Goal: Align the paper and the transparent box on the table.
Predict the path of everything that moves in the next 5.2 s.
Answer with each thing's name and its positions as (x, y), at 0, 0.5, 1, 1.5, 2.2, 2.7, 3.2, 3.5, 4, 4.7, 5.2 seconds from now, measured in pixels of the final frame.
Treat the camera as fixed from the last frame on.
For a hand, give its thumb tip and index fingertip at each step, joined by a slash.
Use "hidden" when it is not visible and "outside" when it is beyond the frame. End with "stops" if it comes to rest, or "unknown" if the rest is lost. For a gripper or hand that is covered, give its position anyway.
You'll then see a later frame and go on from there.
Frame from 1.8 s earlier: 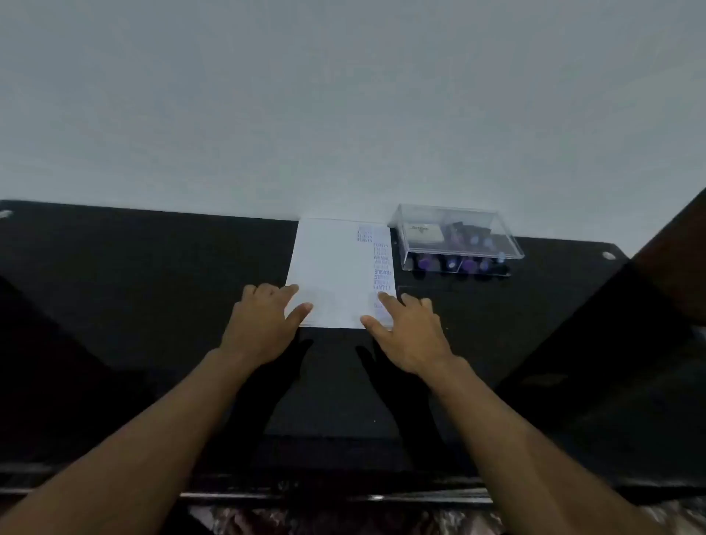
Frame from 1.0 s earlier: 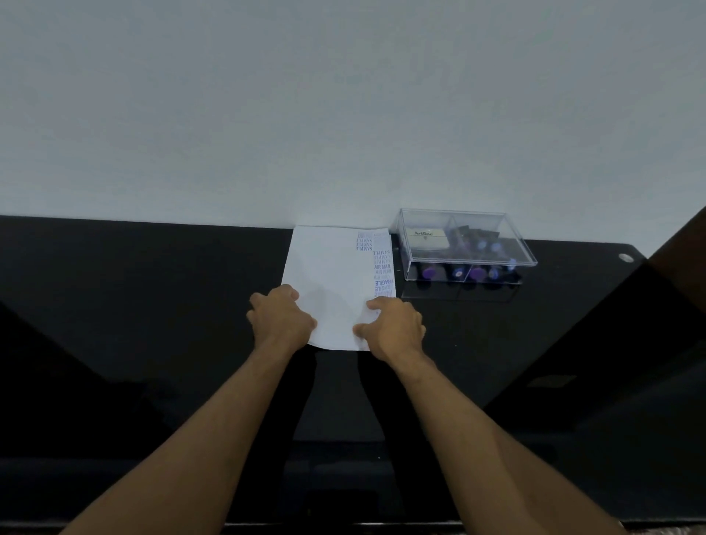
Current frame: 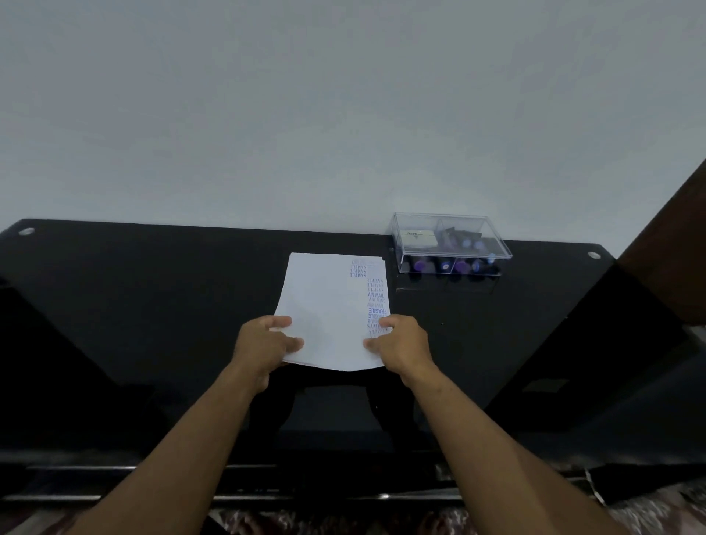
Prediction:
stack of white paper with stamp marks: (334, 310) (331, 341) (332, 344) (333, 344) (324, 340) stops
transparent compartment box: (448, 252) (448, 252) (448, 252) (448, 252) (448, 252) (448, 252) (448, 252) (444, 249) (449, 261) (458, 331) (458, 351)
transparent box lid: (451, 235) (451, 235) (451, 235) (451, 235) (451, 235) (451, 235) (451, 235) (451, 235) (453, 245) (465, 314) (465, 339)
white Artline ink pad: (418, 238) (418, 238) (418, 238) (418, 238) (418, 238) (418, 238) (418, 238) (418, 238) (421, 247) (421, 308) (421, 329)
left hand: (300, 344)/(290, 322) (287, 389)/(280, 354) (288, 393)/(276, 370) (291, 391)/(280, 369) (303, 386)/(295, 369) (385, 306)/(363, 279) (424, 245)/(407, 230) (422, 241)/(408, 230) (423, 254)/(408, 241) (425, 331)/(406, 307) (424, 358)/(403, 330)
right hand: (370, 344)/(382, 325) (373, 388)/(384, 368) (363, 401)/(381, 374) (362, 396)/(380, 370) (362, 384)/(383, 357) (424, 304)/(451, 281) (473, 244)/(490, 233) (477, 243)/(484, 239) (487, 256)/(493, 249) (508, 334)/(508, 321) (513, 360)/(521, 342)

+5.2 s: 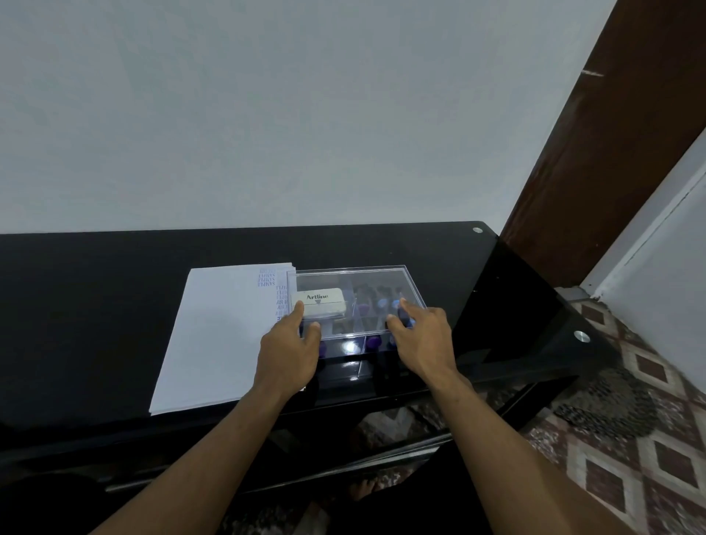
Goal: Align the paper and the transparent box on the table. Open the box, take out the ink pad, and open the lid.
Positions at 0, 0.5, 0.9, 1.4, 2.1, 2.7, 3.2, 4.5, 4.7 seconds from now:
transparent box lid: (353, 301) (351, 305) (348, 303) (349, 299) (219, 292) (103, 304) (91, 290) (81, 295) (81, 295)
left hand: (315, 321)/(298, 302) (314, 321)/(300, 304) (312, 314)/(296, 299) (311, 305)/(294, 290) (152, 302)/(154, 294) (13, 324)/(24, 305) (51, 299)/(42, 299) (219, 293)/(211, 277) (267, 293)/(263, 276)
right hand: (394, 314)/(403, 299) (391, 316)/(398, 302) (387, 302)/(400, 313) (388, 291)/(401, 310) (268, 284)/(265, 294) (176, 299)/(172, 299) (116, 293)/(142, 289) (255, 280)/(274, 280) (301, 284)/(318, 284)

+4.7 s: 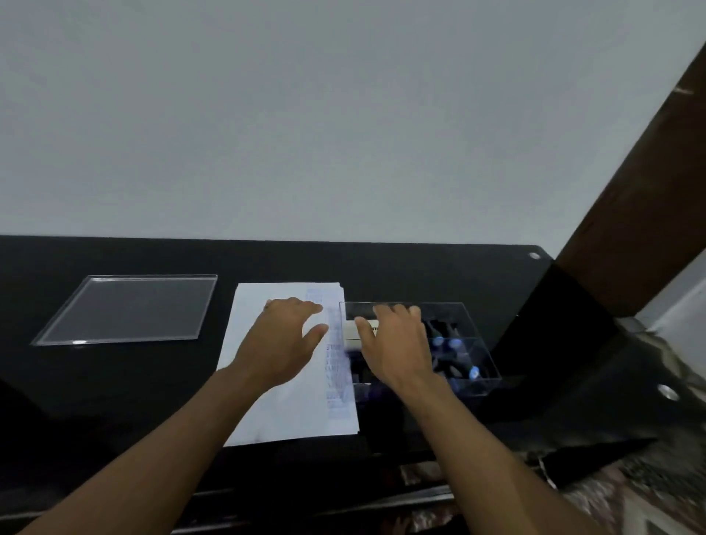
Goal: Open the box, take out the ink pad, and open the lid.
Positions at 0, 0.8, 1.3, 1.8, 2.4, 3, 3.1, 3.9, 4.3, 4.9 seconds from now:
white Artline ink pad: (357, 332) (365, 329) (371, 327) (369, 324) (372, 315) (361, 314) (354, 315) (142, 370) (107, 377) (111, 377)
left hand: (324, 323)/(319, 302) (354, 331)/(358, 325) (354, 328)/(359, 326) (356, 326)/(360, 325) (353, 310)/(342, 296) (343, 321)/(330, 300) (336, 323)/(323, 302) (114, 394)/(103, 368) (78, 400)/(70, 375) (82, 398)/(71, 374)
right hand: (361, 315)/(375, 314) (373, 320)/(382, 326) (381, 324)/(382, 319) (380, 319)/(382, 306) (395, 310)/(400, 292) (374, 333)/(388, 307) (365, 334)/(380, 305) (149, 394)/(171, 356) (110, 403)/(135, 363) (119, 399)/(140, 358)

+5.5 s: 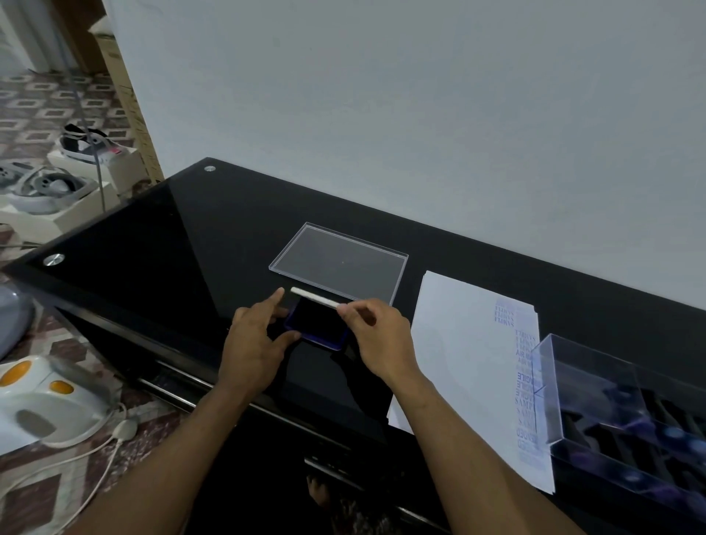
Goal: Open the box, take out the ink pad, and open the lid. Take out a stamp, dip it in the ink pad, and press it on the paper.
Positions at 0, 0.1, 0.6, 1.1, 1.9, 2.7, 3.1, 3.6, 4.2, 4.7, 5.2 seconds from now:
black rubber stamp with purple top: hidden hidden hidden hidden hidden hidden hidden (600, 434) (600, 431) (563, 385) (396, 341)
left hand: (298, 333)/(280, 286) (298, 334)/(279, 287) (294, 333)/(287, 303) (294, 333)/(286, 302) (350, 338)/(339, 309) (531, 414)/(524, 381) (515, 419)/(510, 397) (517, 418)/(509, 396) (518, 419)/(511, 395) (470, 387)/(460, 352) (343, 360)/(327, 321)
right hand: (342, 305)/(344, 313) (349, 290)/(350, 316) (365, 293)/(363, 291) (361, 303)/(356, 308) (419, 329)/(417, 327) (595, 428)/(597, 459) (588, 428)/(603, 478) (593, 428)/(588, 423) (601, 425)/(594, 406) (568, 383)/(565, 365) (395, 338)/(390, 319)

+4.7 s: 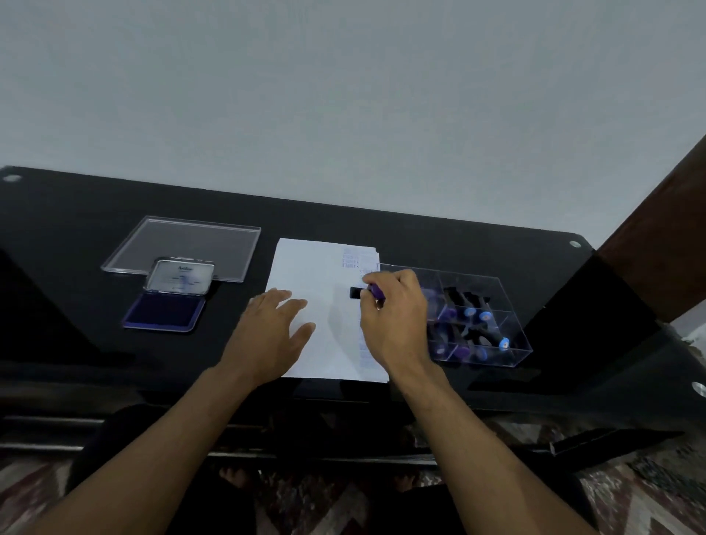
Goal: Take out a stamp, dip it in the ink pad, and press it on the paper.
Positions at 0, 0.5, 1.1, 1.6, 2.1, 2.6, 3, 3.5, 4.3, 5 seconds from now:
black rubber stamp with purple top: (367, 293) (229, 299) (159, 288) (153, 287) (151, 289) (150, 289) (150, 289) (149, 289) (277, 269) (356, 251)
left hand: (311, 321)/(303, 296) (186, 333)/(167, 303) (140, 327)/(116, 296) (140, 327)/(121, 300) (139, 326)/(120, 299) (142, 327)/(120, 299) (141, 327)/(119, 299) (139, 325)/(120, 300) (240, 287)/(221, 256) (327, 266)/(313, 244)
right hand: (370, 291)/(366, 278) (226, 296)/(219, 280) (157, 285)/(153, 270) (148, 284)/(148, 276) (143, 289)/(142, 278) (143, 290)/(141, 277) (145, 290)/(142, 276) (145, 288)/(142, 276) (276, 261)/(278, 247) (356, 243)/(358, 233)

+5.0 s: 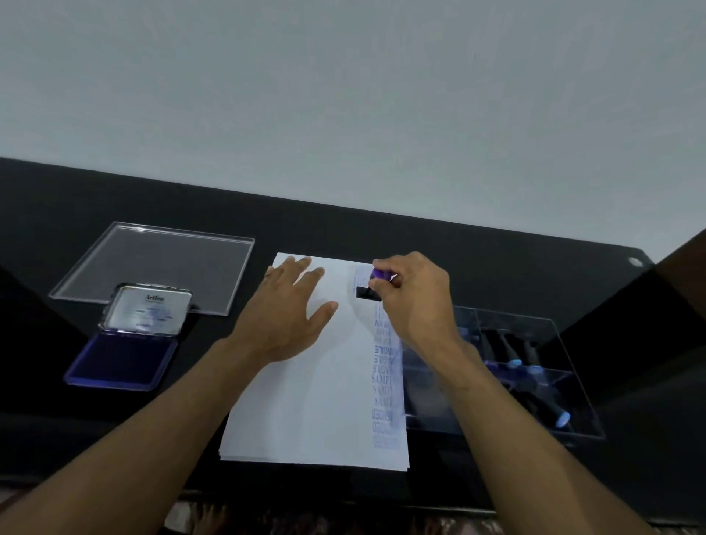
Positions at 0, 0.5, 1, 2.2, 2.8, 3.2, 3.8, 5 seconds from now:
black rubber stamp with purple top: (374, 285) (366, 284) (365, 285) (364, 285) (364, 286) (365, 285) (388, 276) (345, 278)
left hand: (336, 302)/(320, 267) (333, 301)/(326, 274) (333, 301)/(327, 275) (332, 301)/(326, 275) (333, 301)/(326, 273) (331, 300)/(325, 274) (331, 300)/(325, 273) (290, 300)/(281, 265)
right hand: (374, 276)/(378, 260) (364, 274)/(368, 261) (362, 277)/(367, 264) (362, 278)/(365, 267) (361, 279)/(365, 267) (365, 276)/(367, 266) (405, 263)/(402, 255) (363, 263)/(360, 254)

